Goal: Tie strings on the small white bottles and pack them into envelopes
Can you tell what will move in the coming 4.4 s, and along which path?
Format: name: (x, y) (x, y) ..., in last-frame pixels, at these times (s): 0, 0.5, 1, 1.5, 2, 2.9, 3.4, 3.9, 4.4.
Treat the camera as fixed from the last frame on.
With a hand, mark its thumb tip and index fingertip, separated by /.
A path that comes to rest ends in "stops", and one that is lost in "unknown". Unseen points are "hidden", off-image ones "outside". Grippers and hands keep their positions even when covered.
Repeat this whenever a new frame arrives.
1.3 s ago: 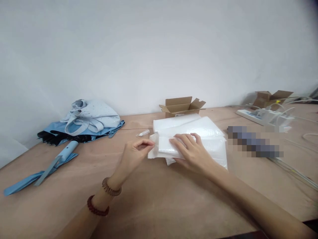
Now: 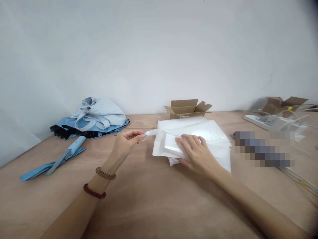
small white bottle: (151, 133) hidden hidden hidden (154, 151) hidden hidden hidden hidden
white bubble envelope: (192, 149) (192, 150) (192, 152) (191, 150) (191, 151) (193, 141) (196, 143) (195, 130) (189, 127)
left hand: (145, 135)/(144, 134) (158, 149)/(160, 147) (160, 150)/(163, 156) (158, 146)/(158, 139) (165, 154)/(164, 147) (160, 145)/(161, 152) (163, 156)/(171, 147) (163, 143)/(163, 147) (167, 125)/(162, 130)
right hand: (181, 155)/(177, 141) (180, 155)/(176, 142) (179, 157)/(174, 146) (180, 155)/(175, 144) (181, 157)/(174, 145) (183, 151)/(171, 145) (182, 153)/(173, 149) (185, 150)/(182, 141) (189, 138)/(185, 132)

